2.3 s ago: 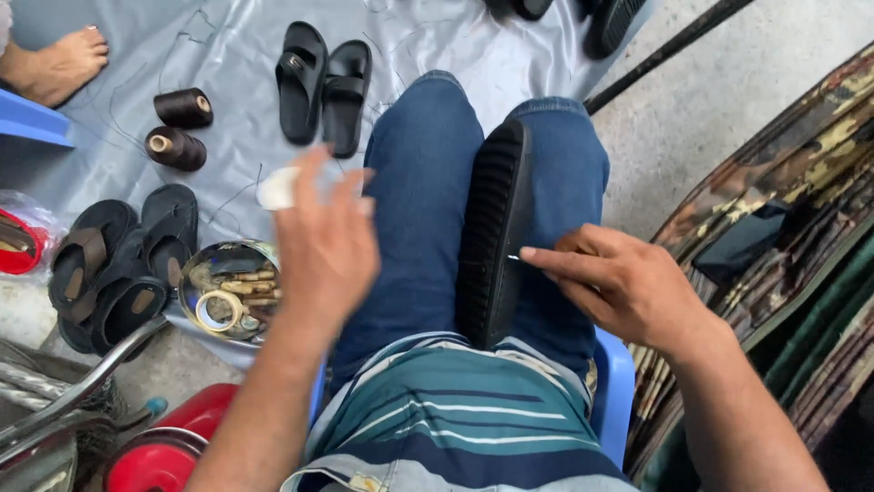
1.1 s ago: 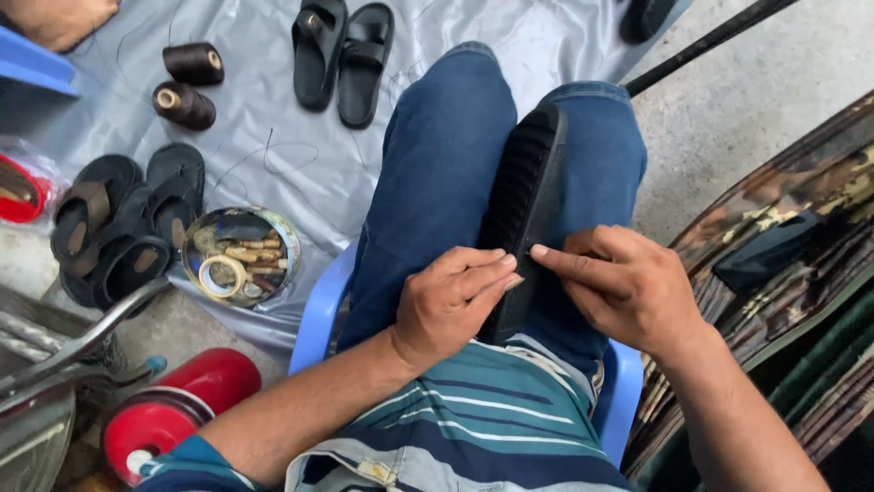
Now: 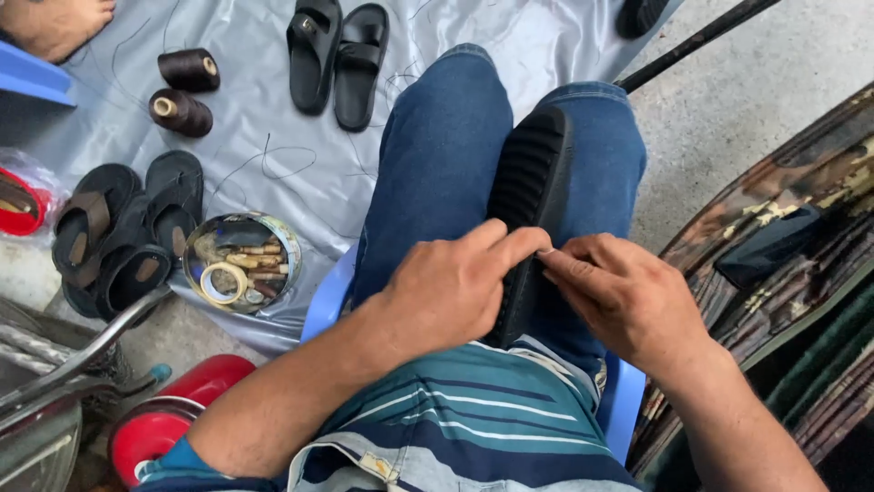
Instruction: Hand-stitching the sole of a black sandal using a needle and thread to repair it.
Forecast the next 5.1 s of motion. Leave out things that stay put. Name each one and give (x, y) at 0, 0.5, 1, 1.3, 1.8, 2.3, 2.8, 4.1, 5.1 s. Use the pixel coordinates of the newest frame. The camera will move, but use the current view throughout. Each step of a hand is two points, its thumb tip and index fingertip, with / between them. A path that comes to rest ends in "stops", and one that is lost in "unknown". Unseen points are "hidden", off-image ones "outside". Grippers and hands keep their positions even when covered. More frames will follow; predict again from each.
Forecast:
stitching awl needle: hidden hidden (565, 266) (577, 260) (599, 249) (598, 268) (540, 248) (521, 245) hidden
dark stitching thread: (541, 261) (579, 255) (525, 255) (499, 258) hidden hidden hidden (493, 261) (583, 258)
left hand: (493, 274)/(538, 244) (553, 273)/(557, 263) (525, 295)/(530, 290) (506, 303)/(516, 297) (492, 325)/(510, 345) (478, 270)/(512, 238) (510, 278)/(511, 240) (470, 268)/(480, 258) (487, 270)/(536, 237)
right hand: (557, 279)/(544, 250) (639, 301)/(607, 238) (567, 281)/(568, 268) (716, 230)/(719, 227) (564, 251)/(561, 242) (568, 272)/(558, 249) (587, 270)/(547, 242) (560, 260)/(546, 245) (681, 286)/(645, 232)

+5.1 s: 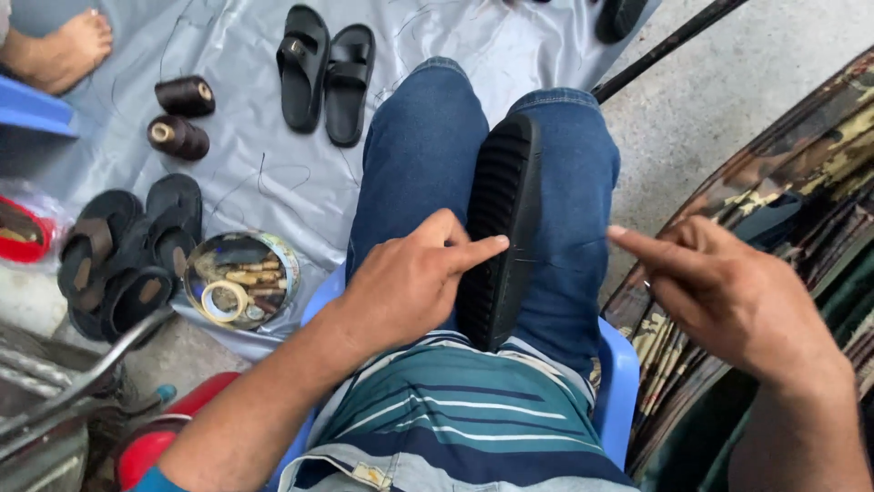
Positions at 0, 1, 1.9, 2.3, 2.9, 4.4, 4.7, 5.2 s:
stitching awl needle: hidden hidden (567, 262) (528, 247) (521, 243) (487, 235) (498, 235) (497, 235)
dark stitching thread: (560, 254) (608, 228) (509, 245) (465, 252) hidden hidden (463, 251) (521, 248)
left hand: (464, 269)/(510, 235) (480, 298)/(492, 288) (465, 262)/(503, 238) (392, 210)/(396, 193) (505, 271)/(504, 246) (502, 285)/(494, 254) (431, 261)/(439, 257) (479, 251)/(497, 220)
right hand: (655, 276)/(617, 225) (759, 207)/(798, 229) (541, 256)/(534, 245) (570, 269)/(539, 244) (571, 265)/(529, 239) (523, 251)/(518, 240) (535, 257)/(526, 236) (535, 262)/(523, 235)

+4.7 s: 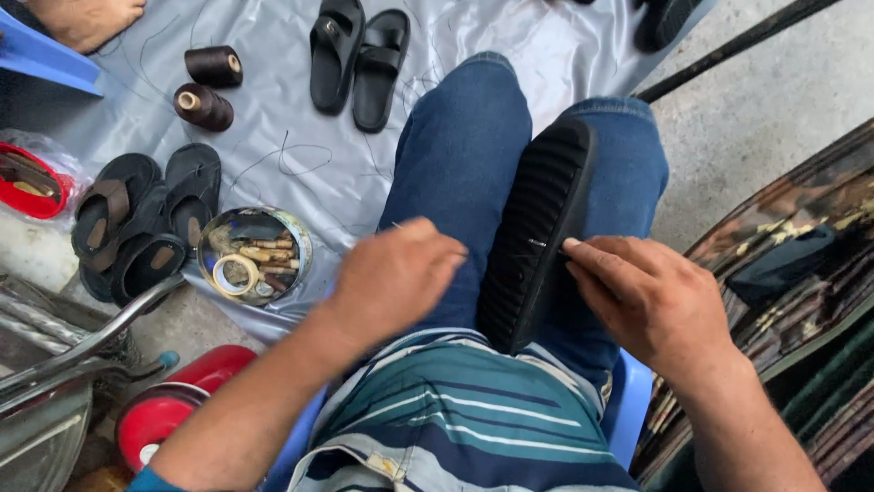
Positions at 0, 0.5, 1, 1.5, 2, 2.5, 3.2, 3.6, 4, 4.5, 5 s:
black sandal with ribbed sole: (537, 235) (545, 241) (552, 221) (551, 228) (542, 250) (575, 248) (575, 248) (561, 245) (558, 236) (548, 233) (562, 213)
stitching awl needle: (538, 243) (536, 243) hidden hidden hidden (628, 258) (570, 252) (563, 246) (558, 243) (552, 240) (584, 247)
dark stitching thread: (498, 256) (556, 258) (612, 261) (601, 267) (591, 273) (535, 260) (487, 243) (496, 248) (504, 254) (514, 261) (546, 259)
left hand: (466, 263)/(472, 259) (516, 258)/(538, 228) (574, 290)/(586, 242) (555, 272)/(560, 263) (507, 281)/(537, 250) (538, 319)/(563, 262) (410, 178)/(418, 164) (546, 272)/(544, 247) (552, 272)/(555, 255) (490, 262)/(495, 257) (528, 264)/(570, 233)
right hand: (574, 269)/(567, 247) (572, 274)/(564, 245) (674, 304)/(635, 241) (593, 263)/(589, 278) (775, 247)/(789, 214) (587, 250)/(580, 239) (616, 282)/(584, 247) (611, 273)/(570, 238) (609, 272)/(572, 241) (591, 266)/(581, 241) (593, 273)/(580, 242)

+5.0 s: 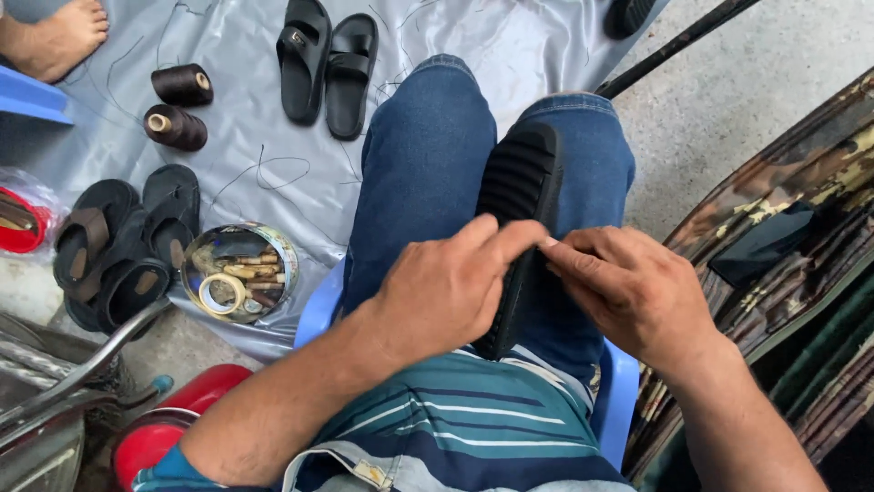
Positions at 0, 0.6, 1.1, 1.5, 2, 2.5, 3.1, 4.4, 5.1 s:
black sandal with ribbed sole: (519, 219) (520, 234) (515, 248) (512, 228) (512, 228) (509, 250) (514, 239) (514, 250) (520, 229)
stitching awl needle: (548, 249) (588, 256) (587, 252) (586, 249) (584, 246) (533, 244) (538, 248) (516, 240) (605, 256)
dark stitching thread: (512, 263) (553, 258) (496, 257) hidden hidden hidden hidden hidden hidden
left hand: (495, 269)/(533, 236) (537, 255)/(542, 249) (503, 295)/(514, 288) (479, 310)/(501, 324) (458, 261)/(489, 237) (513, 276)/(507, 243) (523, 273)/(523, 256) (489, 253)/(500, 227) (549, 258)/(556, 249)
right hand: (560, 274)/(543, 244) (573, 286)/(567, 243) (653, 253)/(646, 237) (563, 246)/(558, 236) (566, 271)/(558, 242) (582, 263)/(539, 238) (575, 265)/(545, 239) (553, 266)/(546, 237) (619, 281)/(597, 220)

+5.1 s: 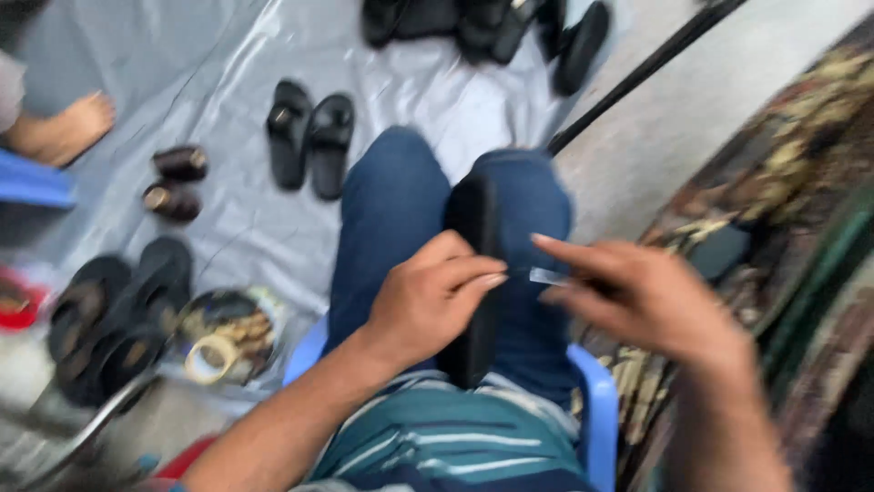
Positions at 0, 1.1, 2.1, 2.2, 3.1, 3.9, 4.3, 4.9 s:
black sandal with ribbed sole: (470, 260) (474, 297) (463, 280) (463, 280) (466, 265) (463, 273) stops
stitching awl needle: (545, 276) (528, 280) (501, 269) (490, 265) (488, 266) (471, 260) (469, 263) (499, 271)
dark stitching thread: hidden hidden (401, 271) hidden hidden (452, 290) hidden hidden
left hand: (497, 282)/(503, 274) (445, 299)/(456, 265) (334, 220)/(335, 215) (403, 252)/(407, 234) (476, 296)/(471, 273) (425, 306)/(432, 301) (459, 280)/(475, 249) (503, 287)/(508, 245)
right hand: (560, 297)/(534, 246) (523, 280)/(516, 270) (542, 285)/(504, 260) (534, 280)/(495, 261) (533, 286)/(491, 259) (510, 277)/(492, 259) (508, 280)/(492, 258) (578, 289)/(535, 248)

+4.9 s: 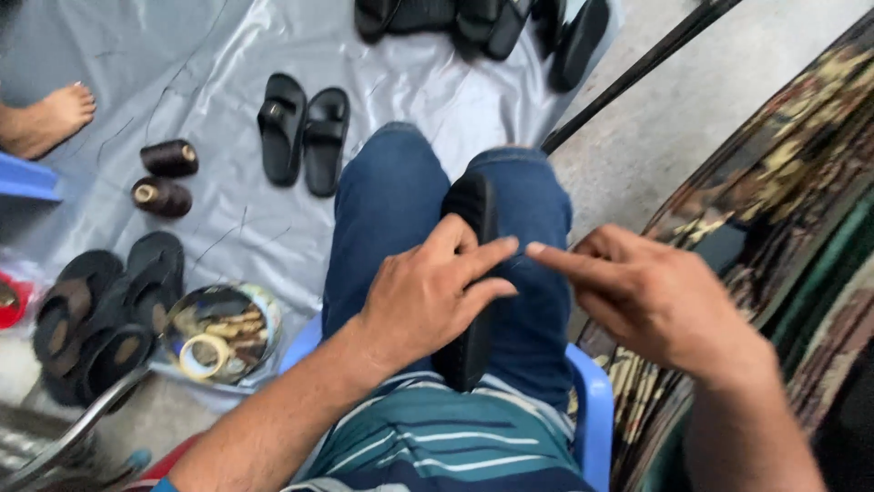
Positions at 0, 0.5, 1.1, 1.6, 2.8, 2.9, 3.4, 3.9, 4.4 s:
black sandal with ribbed sole: (467, 273) (474, 295) (476, 293) (471, 285) (466, 274) (467, 275) (465, 264) (458, 260) (451, 246)
stitching awl needle: (500, 271) (530, 280) hidden hidden (489, 254) (490, 255) (491, 254) (462, 249) (454, 235)
left hand: (503, 287)/(509, 244) (478, 285)/(485, 282) (468, 303)/(474, 292) (445, 385)/(486, 354) (476, 287)/(473, 261) (477, 287)/(472, 260) (476, 286)/(475, 264) (474, 287)/(471, 266) (443, 271)/(451, 260)
right hand: (581, 289)/(537, 247) (507, 285)/(525, 292) (737, 192)/(738, 151) (505, 256)/(500, 248) (533, 263)/(495, 248) (532, 265)/(494, 250) (534, 276)/(495, 245) (494, 259)/(492, 254) (493, 261)/(479, 236)

